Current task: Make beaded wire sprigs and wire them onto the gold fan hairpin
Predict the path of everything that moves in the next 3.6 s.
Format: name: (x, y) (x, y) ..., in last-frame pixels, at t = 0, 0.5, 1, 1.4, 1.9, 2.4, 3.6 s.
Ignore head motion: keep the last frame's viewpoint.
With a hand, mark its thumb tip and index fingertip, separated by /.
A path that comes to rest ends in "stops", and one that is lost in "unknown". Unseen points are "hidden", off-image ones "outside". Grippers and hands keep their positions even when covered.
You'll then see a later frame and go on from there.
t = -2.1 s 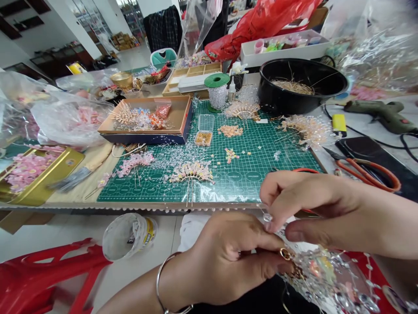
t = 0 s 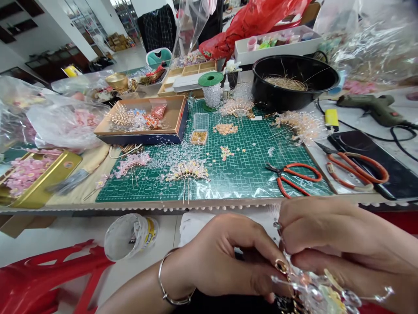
beaded gold fan hairpin: (313, 293) (304, 273) (291, 258) (250, 217) (262, 97) (305, 32) (304, 47)
large orange-handled scissors with wrapped grip: (353, 167) (353, 167) (353, 167) (353, 167) (355, 160) outside (357, 64)
left hand: (299, 287)/(277, 294) (291, 282)/(265, 256) (274, 236)/(256, 237) (222, 196)/(216, 197) (248, 103)/(243, 109) (291, 54)/(297, 56) (303, 55)/(296, 65)

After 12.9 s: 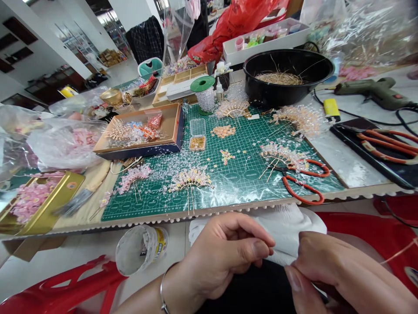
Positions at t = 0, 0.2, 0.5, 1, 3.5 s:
thin wire strand: (285, 256) (274, 248) (275, 247) (276, 233) (321, 232)
left hand: (279, 251)/(268, 246) (273, 249)/(264, 246) (271, 254)/(283, 250) (268, 225)/(273, 235) (369, 196)/(356, 210)

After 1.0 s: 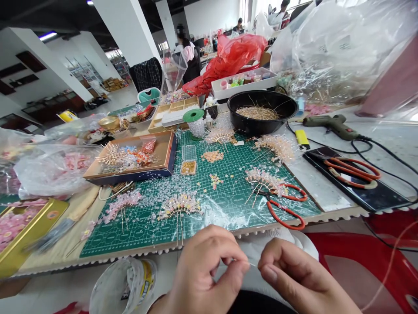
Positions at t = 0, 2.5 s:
thin wire strand: (254, 265) (294, 262)
left hand: (245, 257)/(249, 267) (316, 229)/(308, 242)
right hand: (264, 263)/(267, 282) outside

